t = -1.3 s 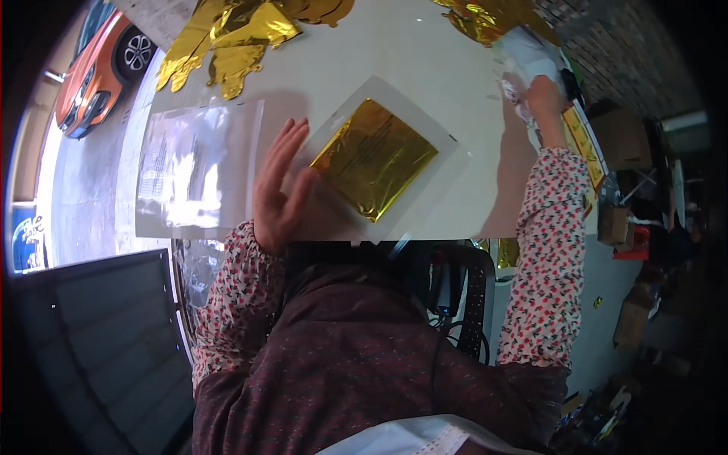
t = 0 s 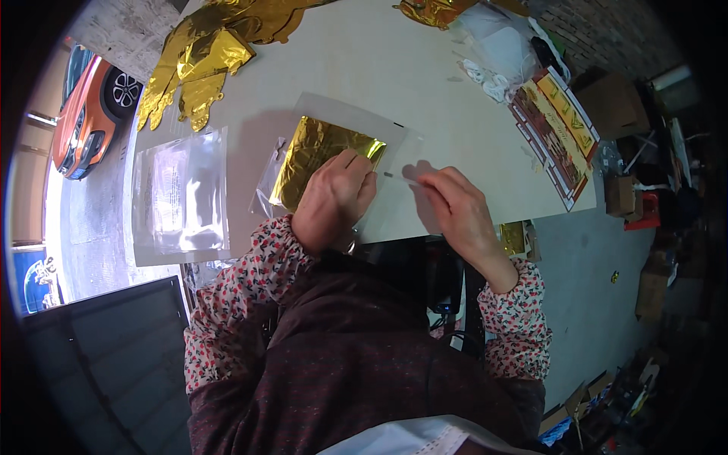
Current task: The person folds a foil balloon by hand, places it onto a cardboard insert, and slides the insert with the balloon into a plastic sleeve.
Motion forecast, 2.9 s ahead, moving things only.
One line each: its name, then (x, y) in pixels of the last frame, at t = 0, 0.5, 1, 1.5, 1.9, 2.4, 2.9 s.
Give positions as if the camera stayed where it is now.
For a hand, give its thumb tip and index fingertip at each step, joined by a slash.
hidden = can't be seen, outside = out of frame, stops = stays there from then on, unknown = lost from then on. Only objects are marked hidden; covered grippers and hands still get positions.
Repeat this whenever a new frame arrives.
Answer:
clear plastic sleeve with folded gold foil balloon: (330, 171) (332, 190) (336, 188) (331, 188) (320, 175) (326, 178) (331, 171)
thin translucent straw: (407, 180) (376, 166) hidden hidden hidden hidden hidden
left hand: (368, 178)/(364, 176) (373, 194)/(369, 195) (375, 205)/(375, 200) (358, 250)/(347, 192) (303, 237)/(296, 182) (304, 241)/(305, 198) (351, 228)/(371, 200)
right hand: (429, 188)/(423, 175) (411, 166)/(415, 151) (417, 172)/(417, 161) (369, 194)/(358, 148) (370, 193)/(375, 137) (412, 181)/(410, 145) (443, 236)/(430, 233)

